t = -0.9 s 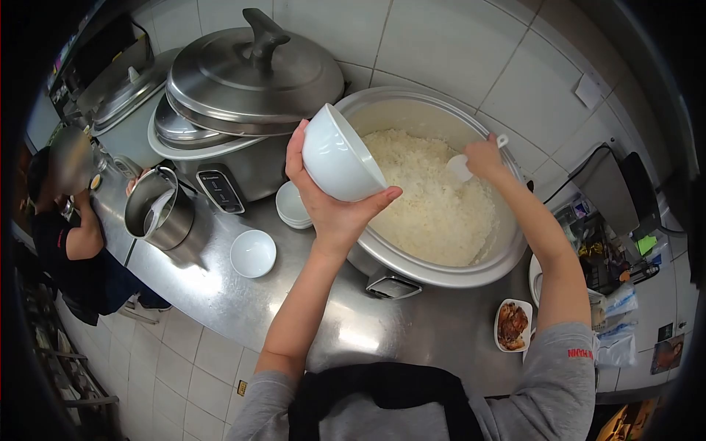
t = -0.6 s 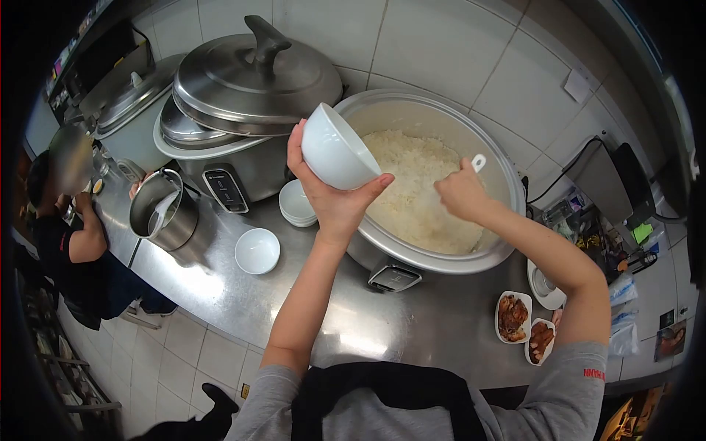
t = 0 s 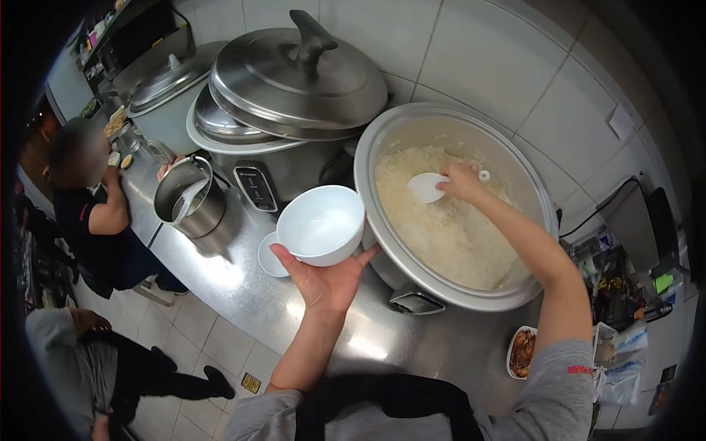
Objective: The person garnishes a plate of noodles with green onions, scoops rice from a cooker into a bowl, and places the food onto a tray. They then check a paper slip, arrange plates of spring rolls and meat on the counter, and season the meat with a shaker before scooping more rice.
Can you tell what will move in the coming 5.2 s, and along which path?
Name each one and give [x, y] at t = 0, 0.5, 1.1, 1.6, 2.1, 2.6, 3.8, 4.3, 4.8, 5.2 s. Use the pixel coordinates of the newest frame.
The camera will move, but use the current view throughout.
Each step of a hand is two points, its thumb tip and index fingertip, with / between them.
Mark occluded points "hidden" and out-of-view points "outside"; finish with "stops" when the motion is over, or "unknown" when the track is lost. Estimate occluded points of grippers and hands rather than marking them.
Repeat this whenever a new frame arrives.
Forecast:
white ceramic bowl: [321, 226] [327, 217] [344, 185] [362, 175] [365, 175] [323, 219] [316, 258] [302, 275] [311, 263] [312, 217]
white plastic rice paddle: [438, 185] [435, 209] [449, 155] [424, 177] [443, 220] [435, 208] [445, 194] [458, 200] [437, 223] [449, 238]
left hand: [267, 245]/[319, 200] [276, 239]/[322, 195] [334, 211]/[333, 176] [385, 181]/[323, 164] [393, 180]/[325, 160] [328, 263]/[294, 211] [276, 294]/[298, 242] [263, 311]/[284, 262] [271, 301]/[290, 250] [278, 248]/[291, 200]
right hand: [441, 188]/[444, 180] [433, 216]/[436, 210] [454, 155]/[457, 151] [426, 181]/[427, 178] [445, 220]/[449, 218] [444, 212]/[446, 203] [468, 210]/[455, 197] [474, 204]/[463, 196] [451, 229]/[437, 222] [458, 241]/[450, 241]

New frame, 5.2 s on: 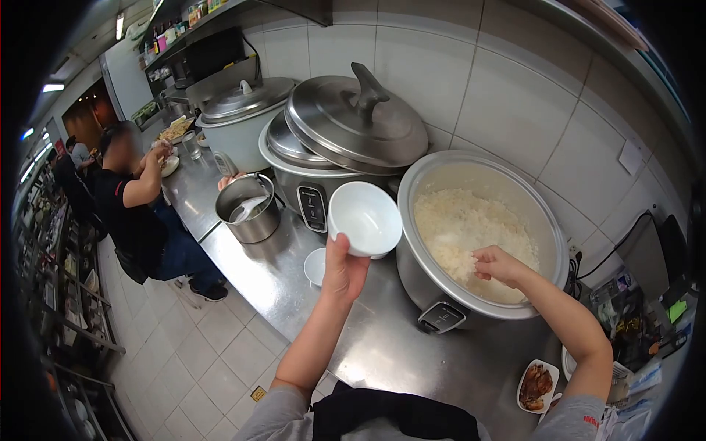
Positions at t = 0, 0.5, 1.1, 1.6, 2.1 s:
white ceramic bowl: [364, 220] [456, 193] [390, 214] [400, 200] [473, 196]
white plastic rice paddle: [469, 262] [484, 188] [474, 258] [475, 278] [487, 184]
left hand: [338, 235]/[348, 210] [445, 180]/[444, 175] [363, 203]/[388, 194] [374, 189]/[391, 181] [450, 171]/[469, 175]
right hand: [476, 265]/[470, 265] [494, 206]/[491, 185] [491, 266]/[476, 256] [474, 285]/[468, 280] [510, 223]/[500, 191]

